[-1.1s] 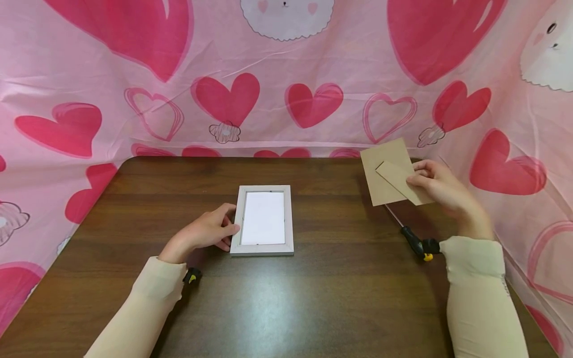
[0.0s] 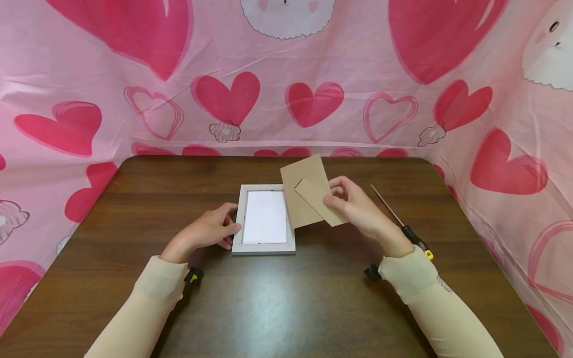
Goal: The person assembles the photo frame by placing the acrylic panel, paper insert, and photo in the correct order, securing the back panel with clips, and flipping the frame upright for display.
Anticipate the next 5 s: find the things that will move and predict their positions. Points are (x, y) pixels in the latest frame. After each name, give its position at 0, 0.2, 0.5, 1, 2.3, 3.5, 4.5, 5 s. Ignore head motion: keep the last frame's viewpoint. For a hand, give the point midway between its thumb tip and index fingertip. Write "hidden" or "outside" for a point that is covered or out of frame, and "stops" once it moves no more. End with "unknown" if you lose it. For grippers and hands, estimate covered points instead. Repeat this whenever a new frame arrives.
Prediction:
brown cardboard back panel with stand: (306, 192) (289, 198) (275, 203) (268, 208) (262, 212) stops
right hand: (325, 194) (307, 201) (290, 203) (282, 207) (275, 212) (277, 211) stops

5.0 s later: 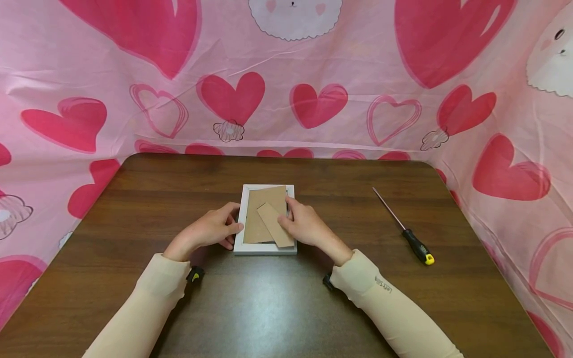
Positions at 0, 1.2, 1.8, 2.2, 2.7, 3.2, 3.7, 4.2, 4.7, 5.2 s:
right hand: (280, 207) (281, 209) (281, 211) (280, 210) (280, 211) (280, 212) (280, 215) (280, 216) (277, 218) (276, 218)

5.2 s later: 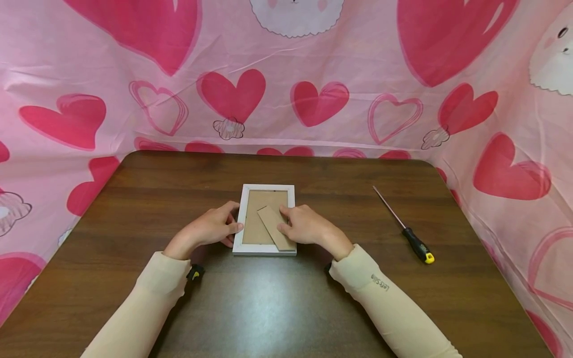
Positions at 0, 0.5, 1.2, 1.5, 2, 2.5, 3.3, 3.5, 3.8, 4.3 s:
screwdriver with black and yellow handle: (403, 226) (403, 226) (403, 226) (403, 226) (403, 226) (404, 226) (401, 222) (393, 216) (373, 204) (342, 199)
right hand: (277, 217) (278, 217) (280, 218) (282, 218) (331, 214) (404, 226) (402, 224) (391, 217) (369, 205) (343, 202)

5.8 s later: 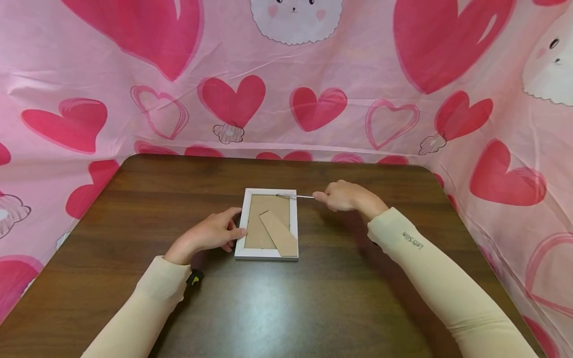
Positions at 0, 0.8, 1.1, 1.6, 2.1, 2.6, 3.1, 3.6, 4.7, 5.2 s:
screwdriver with black and yellow handle: (321, 198) (316, 191) (314, 191) (305, 187) (300, 186) (301, 188) (303, 193) (303, 195) (302, 202) (303, 207)
right hand: (325, 203) (322, 197) (319, 196) (310, 192) (308, 195) (304, 196) (305, 201) (303, 196) (305, 208) (305, 211)

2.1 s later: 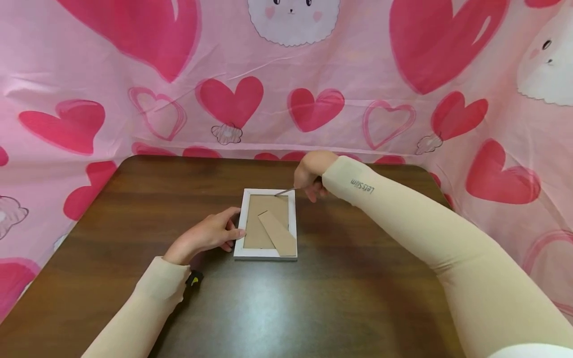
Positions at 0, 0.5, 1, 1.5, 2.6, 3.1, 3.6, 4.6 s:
screwdriver with black and yellow handle: (298, 186) (299, 188) (301, 193) (301, 195) (301, 202) stops
right hand: (306, 195) (302, 196) (303, 202) (302, 196) (303, 208) (304, 211) (304, 217) (306, 211)

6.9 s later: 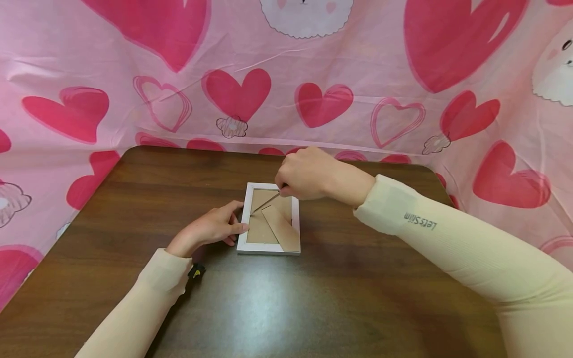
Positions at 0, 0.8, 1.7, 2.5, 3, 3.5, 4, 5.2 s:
screwdriver with black and yellow handle: (283, 191) (268, 190) (254, 192) (273, 190) (283, 192) (294, 196) (298, 202) (302, 210)
right hand: (283, 194) (266, 184) (246, 179) (272, 186) (284, 192) (294, 197) (299, 201) (301, 213)

